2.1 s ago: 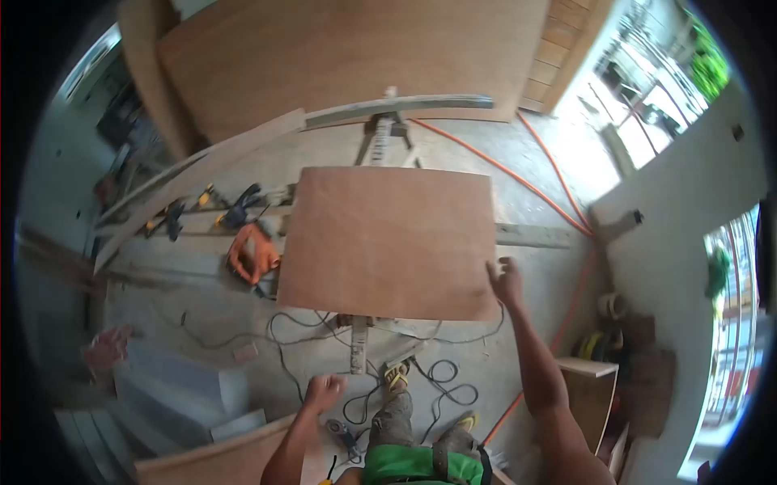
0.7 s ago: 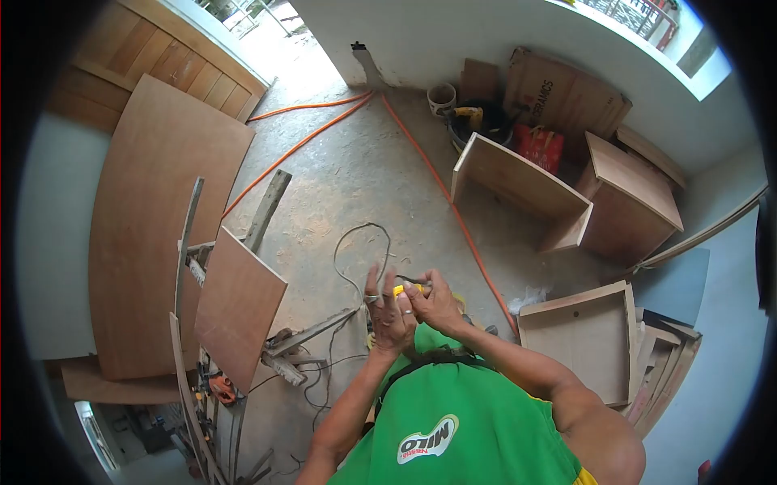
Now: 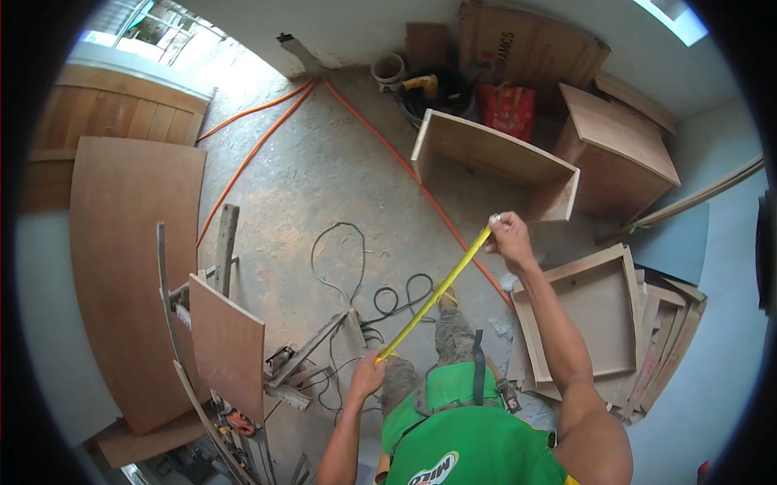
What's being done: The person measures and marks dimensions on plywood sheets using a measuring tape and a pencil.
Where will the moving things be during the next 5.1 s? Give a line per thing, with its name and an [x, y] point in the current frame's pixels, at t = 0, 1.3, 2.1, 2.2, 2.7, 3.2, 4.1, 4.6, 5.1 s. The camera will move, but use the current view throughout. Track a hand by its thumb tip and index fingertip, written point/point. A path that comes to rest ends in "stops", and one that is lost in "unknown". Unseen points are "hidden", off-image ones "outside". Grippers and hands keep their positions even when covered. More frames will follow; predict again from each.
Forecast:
yellow tape measure: [431, 299] [485, 144] [484, 135] [482, 134] [483, 136] [485, 136] [482, 128] [478, 123] [483, 121]
yellow pencil: hidden hidden hidden hidden hidden hidden hidden [451, 88] [459, 111]
left hand: [387, 360]/[385, 352] [408, 118]/[404, 120] [418, 111]/[415, 113] [418, 109]/[415, 111] [423, 113]/[421, 115] stops
right hand: [492, 217]/[494, 222] [532, 159]/[522, 163] [540, 157]/[531, 159] [540, 156]/[530, 158] [540, 155]/[531, 159] [540, 156]/[532, 159] [503, 25]/[520, 13] [452, 93]/[458, 78] [450, 103]/[449, 103]

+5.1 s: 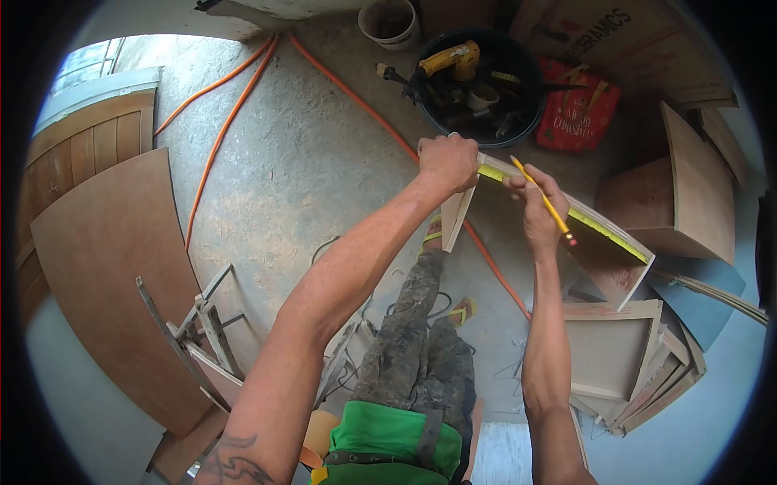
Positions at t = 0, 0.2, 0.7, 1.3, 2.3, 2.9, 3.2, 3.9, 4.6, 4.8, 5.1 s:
yellow tape measure: [575, 215] [566, 211] [563, 209] [563, 210] [522, 236] [449, 297] [451, 275] [456, 245] stops
yellow pencil: [544, 201] [531, 203] [527, 201] [529, 201] [569, 260] [469, 249] [464, 230] [468, 212] stops
left hand: [472, 164]/[463, 158] [472, 165]/[463, 158] [472, 165]/[462, 156] [472, 166]/[463, 157] [439, 216]/[431, 215] [416, 349]/[412, 356] [435, 316]/[433, 319] [444, 265]/[446, 260] [450, 260]/[455, 257] stops
right hand: [531, 179]/[526, 169] [502, 175]/[509, 181] [495, 177]/[500, 182] [494, 176]/[500, 181] [577, 247]/[558, 238] [460, 269]/[460, 275] [454, 247]/[461, 249] [464, 230]/[461, 240] stops

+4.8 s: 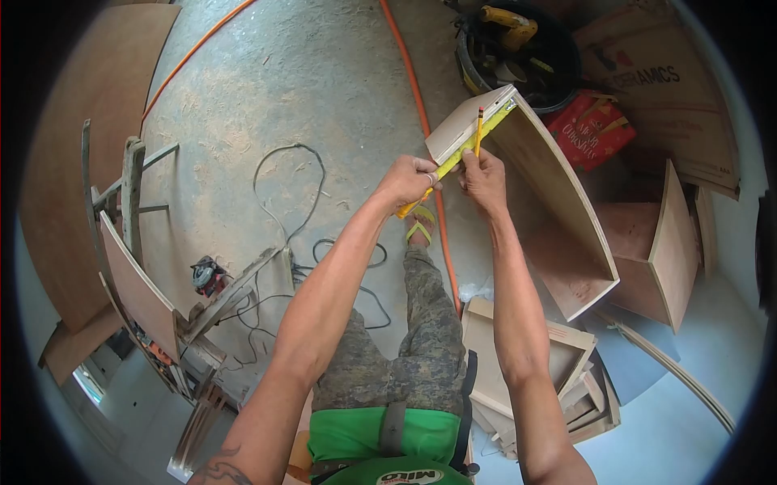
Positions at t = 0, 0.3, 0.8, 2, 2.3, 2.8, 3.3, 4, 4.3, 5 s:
yellow tape measure: [450, 162] [451, 163] [451, 162] [429, 197] [354, 229] [429, 214] [465, 151] stops
yellow pencil: [478, 133] [479, 133] [478, 132] [455, 171] [370, 203] [482, 190] [509, 128] [509, 119] stops
left hand: [436, 177]/[439, 178] [436, 176]/[439, 175] [436, 173]/[439, 173] [408, 216]/[414, 214] [338, 251]/[347, 245] [395, 244]/[401, 237] [435, 175]/[436, 176] stops
right hand: [467, 149]/[456, 160] [467, 149]/[457, 159] [467, 149]/[457, 159] [444, 186]/[433, 202] [364, 217]/[360, 229] [458, 198]/[455, 199] [491, 131]/[486, 137] stops

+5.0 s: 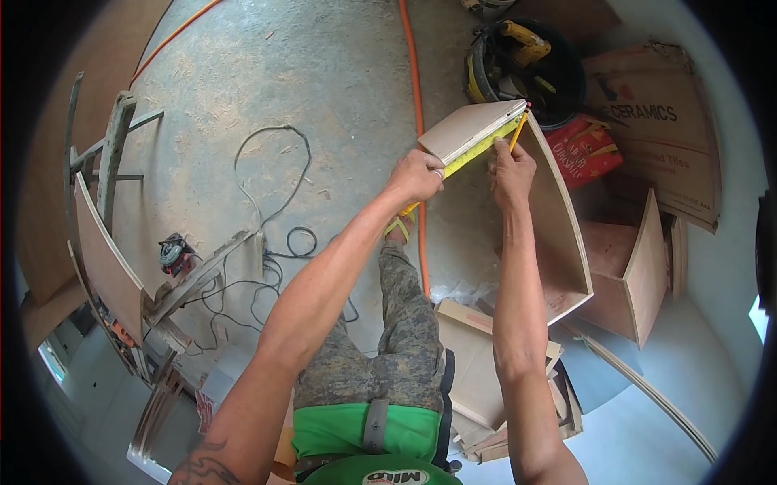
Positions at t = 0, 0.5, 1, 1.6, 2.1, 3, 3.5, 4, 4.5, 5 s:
yellow tape measure: [469, 155] [469, 156] [470, 154] [469, 155] [470, 157] [206, 380] [158, 351] [107, 254] [88, 206] [87, 210]
yellow pencil: [517, 131] [518, 130] [518, 130] [517, 133] [517, 134] [183, 355] [106, 300] [66, 180] [69, 169] [75, 175]
left hand: [438, 171]/[442, 172] [436, 177]/[441, 176] [442, 170]/[441, 173] [443, 171]/[441, 175] [442, 181]/[445, 177] [215, 394]/[218, 389] [172, 369]/[177, 366] [113, 273]/[119, 272] [93, 224]/[99, 223] [93, 227]/[99, 225]
right hand: [499, 138]/[493, 144] [498, 138]/[493, 142] [498, 138]/[493, 142] [498, 138]/[493, 143] [499, 138]/[495, 149] [190, 366]/[205, 367] [113, 311]/[124, 310] [66, 191]/[77, 189] [69, 177]/[76, 174] [73, 180]/[83, 180]

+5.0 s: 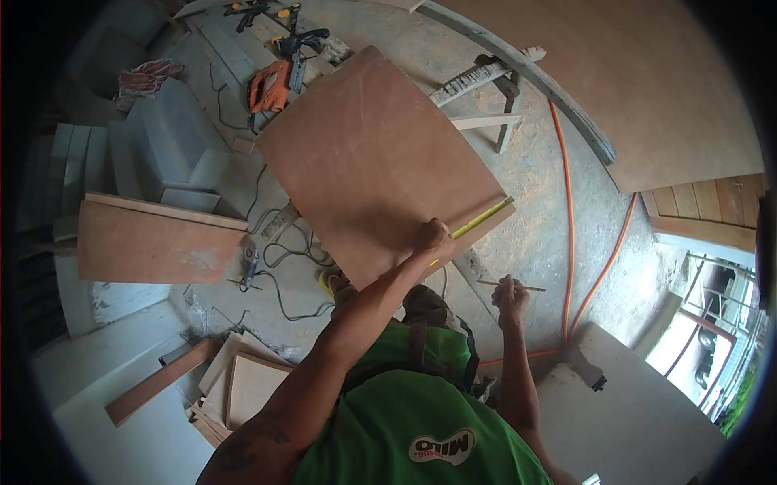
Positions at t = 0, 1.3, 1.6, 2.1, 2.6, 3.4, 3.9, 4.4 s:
yellow tape measure: [471, 224] [469, 219] [345, 199] [278, 133] [274, 133] [214, 197] [149, 207] [119, 171]
yellow pencil: [511, 285] [503, 274] [451, 279] [441, 272] [453, 271] [440, 281] [315, 221] [242, 127]
small rectangular plywood sheet: [379, 167] [379, 167] [379, 167] [376, 171] [368, 170] [306, 193] [224, 179] [196, 117]
left hand: [450, 234]/[447, 235] [444, 229]/[438, 231] [334, 218]/[335, 226] [263, 146]/[262, 144] [266, 147]/[268, 148] [211, 214]/[215, 215] [148, 220]/[152, 221] [118, 164]/[121, 166]
right hand: [510, 275]/[499, 283] [495, 270]/[487, 276] [437, 278]/[432, 286] [434, 267]/[419, 280] [443, 267]/[441, 272] [420, 268]/[425, 274] [300, 216]/[311, 236] [229, 125]/[241, 145]

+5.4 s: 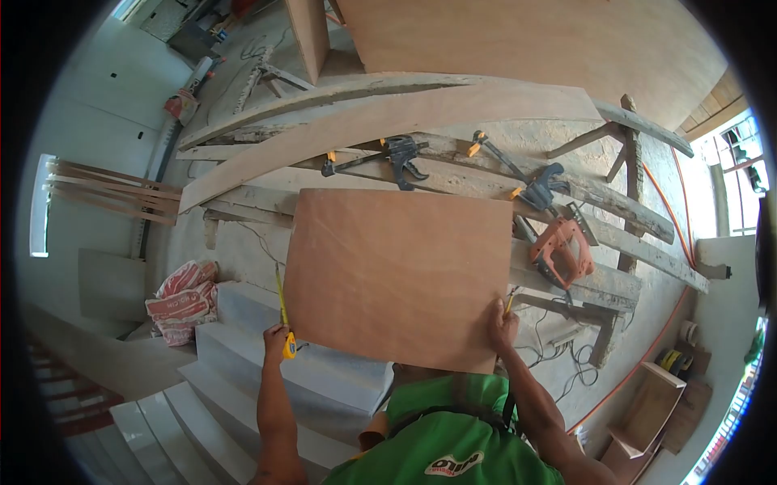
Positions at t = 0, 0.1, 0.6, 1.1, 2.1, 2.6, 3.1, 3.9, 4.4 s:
yellow tape measure: [288, 333] [291, 334] [294, 319] [306, 328] [309, 335] [311, 334] [308, 330] [299, 313] [305, 303]
yellow pencil: [509, 303] [507, 304] [501, 310] [516, 299] [392, 162] [361, 145] [440, 208] [524, 305] [541, 270]
small rectangular plywood sheet: [398, 276] [399, 274] [397, 266] [405, 266] [399, 267] [402, 262] [405, 270] [417, 254] [423, 249]
black and yellow bar clamp: [382, 155] [382, 155] [382, 155] [382, 155] [369, 155] [336, 133] [339, 126] stops
left hand: [285, 325]/[289, 326] [290, 322]/[293, 323] [294, 310]/[296, 312] [306, 317]/[309, 320] [310, 325]/[313, 329] [310, 325]/[312, 327] [307, 320]/[310, 323] [302, 297]/[304, 302] [307, 286]/[309, 289]
right hand: [500, 300]/[498, 318] [498, 302]/[496, 318] [494, 305]/[494, 321] [509, 297]/[508, 313] [392, 172]/[406, 168] [359, 149]/[371, 147] [425, 210]/[439, 202] [518, 302]/[508, 313] [535, 278]/[546, 273]

